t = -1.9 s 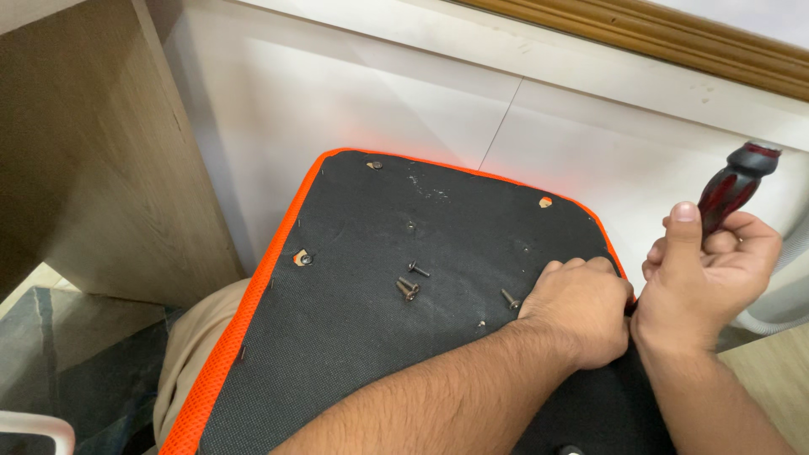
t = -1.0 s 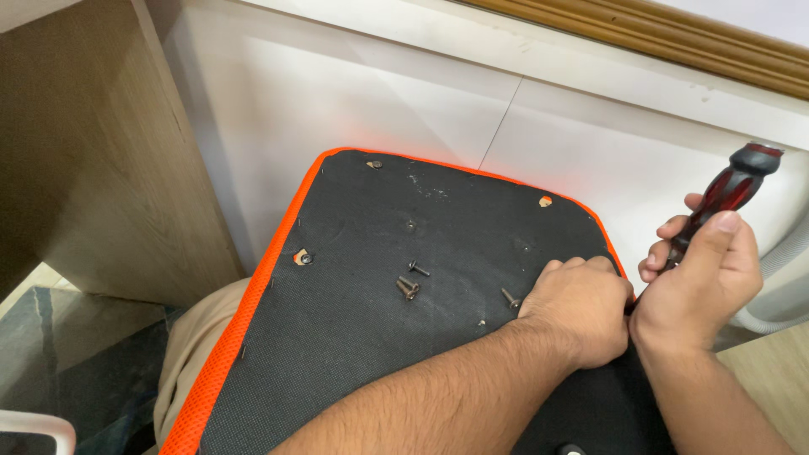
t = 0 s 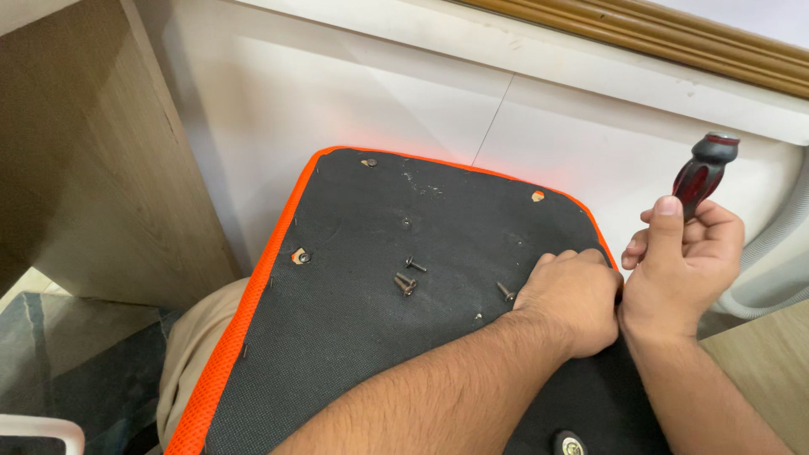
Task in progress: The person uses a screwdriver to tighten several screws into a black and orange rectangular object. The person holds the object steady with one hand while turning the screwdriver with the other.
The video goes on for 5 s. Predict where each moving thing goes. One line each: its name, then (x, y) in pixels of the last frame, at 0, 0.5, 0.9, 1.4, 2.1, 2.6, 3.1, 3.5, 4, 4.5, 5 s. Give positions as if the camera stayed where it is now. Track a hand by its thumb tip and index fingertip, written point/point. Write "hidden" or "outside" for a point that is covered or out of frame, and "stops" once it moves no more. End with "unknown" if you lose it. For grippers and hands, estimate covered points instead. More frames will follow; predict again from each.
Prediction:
right hand: (675, 198)/(683, 205) (672, 198)/(669, 207) (691, 206)/(675, 209) (686, 194)/(691, 203) (665, 200)/(683, 203) (658, 205)/(680, 209) (674, 196)/(678, 202) stops

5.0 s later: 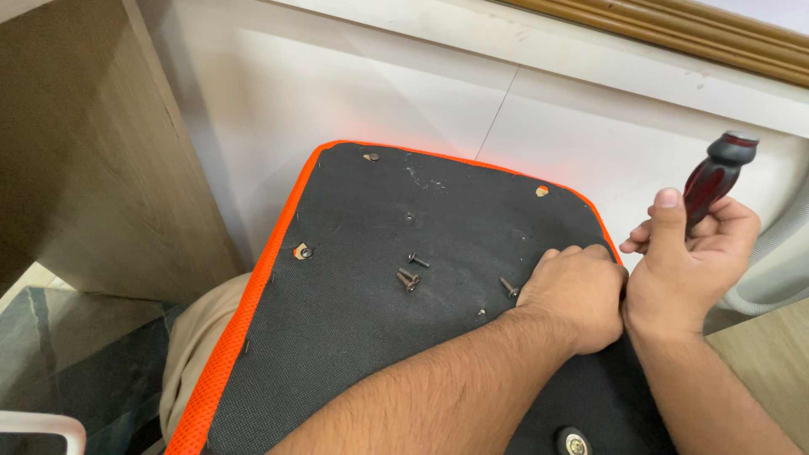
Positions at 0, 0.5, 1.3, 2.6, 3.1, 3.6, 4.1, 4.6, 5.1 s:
black and red screwdriver: (703, 191) (700, 186) (706, 193) (710, 198) (704, 193) (703, 189) (705, 191) (722, 204) (722, 200)
right hand: (674, 190)/(693, 197) (691, 195)/(677, 209) (707, 204)/(686, 204) (682, 198)/(704, 201) (712, 199)/(676, 202) (690, 191)/(686, 202) (683, 192)/(687, 197) (692, 192)/(704, 199) (731, 200)/(700, 190)

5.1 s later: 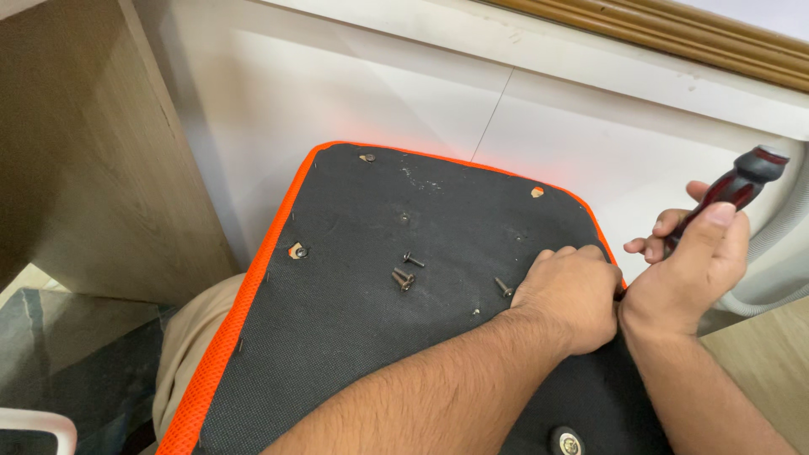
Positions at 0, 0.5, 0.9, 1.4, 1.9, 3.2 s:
black and red screwdriver: (715, 201) (700, 193) (688, 190) (701, 195) (703, 195) (696, 200)
right hand: (724, 201)/(694, 191) (705, 200)/(674, 200) (689, 203)/(661, 204) (682, 192)/(691, 199) (681, 190)/(687, 197) (722, 207)/(671, 207)

